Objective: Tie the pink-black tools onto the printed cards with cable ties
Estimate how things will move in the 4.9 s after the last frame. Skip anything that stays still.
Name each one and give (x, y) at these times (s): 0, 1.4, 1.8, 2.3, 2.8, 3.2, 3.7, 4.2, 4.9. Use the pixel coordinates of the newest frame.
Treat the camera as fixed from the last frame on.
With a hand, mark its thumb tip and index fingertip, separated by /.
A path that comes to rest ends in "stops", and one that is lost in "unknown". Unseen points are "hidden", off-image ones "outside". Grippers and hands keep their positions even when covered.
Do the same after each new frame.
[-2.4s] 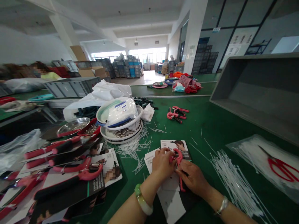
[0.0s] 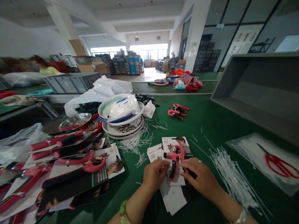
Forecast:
white cable tie: (174, 163) (178, 169) (178, 169) (179, 171) (183, 171) (184, 170) (181, 172) (184, 173) (180, 173)
left hand: (167, 166)/(170, 165) (173, 170)/(177, 169) (173, 170)/(177, 170) (175, 170)/(179, 170) (182, 171)/(182, 171) (182, 173)/(183, 173) (179, 174)/(181, 175) (181, 179)/(183, 171) (176, 175)/(180, 169)
right hand: (183, 173)/(181, 168) (181, 170)/(179, 172) (181, 169)/(180, 172) (179, 170)/(180, 176) (184, 173)/(182, 177) (186, 170)/(185, 176) (187, 170)/(187, 175) (192, 173)/(191, 178) (183, 173)/(185, 182)

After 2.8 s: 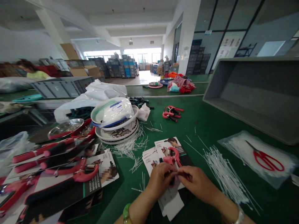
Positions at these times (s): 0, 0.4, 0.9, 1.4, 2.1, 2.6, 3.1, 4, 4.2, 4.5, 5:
pink-black hand gripper: (174, 162) (174, 162) (173, 162) (176, 164) (177, 163) (177, 164) (177, 166) stops
printed backing card: (174, 164) (174, 163) (173, 164) (175, 166) (178, 165) (179, 166) (179, 166) (182, 169) (183, 169) (182, 170) (180, 169)
red scissors: (264, 158) (264, 158) (264, 158) (264, 158) (264, 158) (264, 158) (264, 158) (260, 155) (246, 165) (208, 190) (198, 184)
left hand: (176, 173)/(177, 173) (177, 175)/(178, 175) (174, 176)/(176, 176) (175, 181)/(177, 173) (170, 178)/(174, 171) (171, 175)/(174, 170) (170, 175)/(168, 170) (177, 168)/(178, 170) (175, 167)/(175, 173) (173, 169)/(174, 174) (174, 170)/(175, 174)
right hand: (178, 174)/(176, 179) (180, 171)/(179, 177) (181, 172)/(182, 176) (185, 174)/(185, 180) (177, 174)/(180, 184) (180, 176)/(184, 185) (186, 172)/(190, 181) (257, 156)/(259, 159) unknown

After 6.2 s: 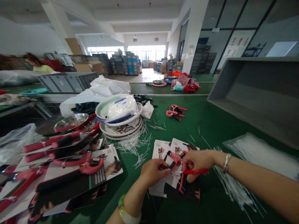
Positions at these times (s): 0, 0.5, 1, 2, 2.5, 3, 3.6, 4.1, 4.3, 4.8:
pink-black hand gripper: (178, 167) (177, 167) (177, 168) (136, 155) (95, 151) (42, 145) stops
printed backing card: (184, 167) (183, 167) (182, 168) (146, 157) (103, 150) (51, 143) stops
red scissors: (192, 172) (187, 167) (186, 167) hidden hidden (267, 171) stops
printed backing card: hidden hidden hidden (171, 172) (171, 172) (171, 172) (175, 168) (183, 168) (182, 162) (171, 155)
white cable tie: hidden hidden hidden hidden hidden hidden hidden (223, 150) (213, 152) (194, 155)
left hand: (170, 171)/(168, 169) (170, 171)/(168, 169) (170, 171)/(168, 169) (126, 157)/(125, 152) unknown

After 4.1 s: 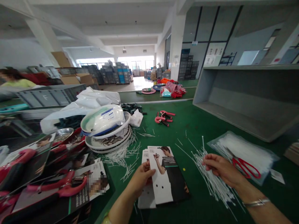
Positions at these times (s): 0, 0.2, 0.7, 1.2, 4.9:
printed backing card: (167, 174) (166, 168) (156, 162) (152, 160) (136, 166)
white cable tie: (204, 151) (195, 154) (178, 159) (179, 161) (139, 163)
left hand: (159, 170)/(156, 164) (159, 166)/(156, 160) (160, 171)/(155, 159) (161, 169)/(160, 163) (142, 167)/(139, 163)
right hand: (202, 161)/(204, 160) (189, 158)/(190, 157) (168, 158)/(170, 161) (166, 158)/(168, 163) (146, 167)/(138, 167)

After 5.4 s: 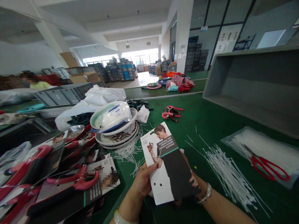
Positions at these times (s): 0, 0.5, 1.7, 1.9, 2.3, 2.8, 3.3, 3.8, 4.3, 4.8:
printed backing card: (168, 163) (172, 164) (171, 177) (171, 168) (171, 168) (172, 166) (170, 161) (169, 159) (169, 160) (173, 159)
white cable tie: hidden hidden (169, 166) (171, 157) (170, 166) (172, 164) (172, 149) (172, 148) (173, 148) (177, 145)
white cable tie: hidden hidden hidden hidden (202, 142) (189, 152) (181, 177) (179, 174) (177, 177) (181, 177)
left hand: (159, 164)/(158, 166) (165, 167)/(165, 166) (152, 158)/(150, 152) (162, 165)/(157, 157) (160, 167)/(155, 158) (165, 173)/(158, 155) (162, 170)/(160, 157) (161, 167)/(159, 156) (161, 169)/(160, 157) (167, 169)/(167, 160)

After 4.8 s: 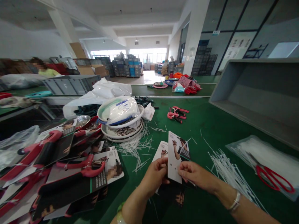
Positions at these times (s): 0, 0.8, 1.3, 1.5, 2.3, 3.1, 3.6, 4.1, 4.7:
printed backing card: (179, 158) (180, 150) (180, 150) (179, 151) (177, 148) (174, 152) (168, 153) (177, 170) (177, 159)
white cable tie: (185, 146) (189, 141) (187, 140) (187, 140) (176, 137) (174, 138) (168, 142) (177, 160) hidden
white cable tie: (186, 177) (174, 160) (177, 161) (176, 161) (183, 161) (178, 162) (168, 165) (174, 183) hidden
left hand: (173, 167)/(172, 159) (171, 160)/(162, 153) (175, 157)/(174, 160) (176, 158)/(174, 161) (184, 163)/(184, 167) (178, 160)/(175, 163) (165, 160)/(163, 162) (158, 164)/(157, 166) (170, 184)/(171, 166)
right hand: (175, 174)/(180, 176) (181, 161)/(179, 164) (186, 163)/(181, 164) (188, 175)/(181, 165) (190, 167)/(186, 160) (184, 172)/(180, 165) (174, 176)/(168, 168) (209, 142)/(207, 142) (171, 117)/(173, 114)

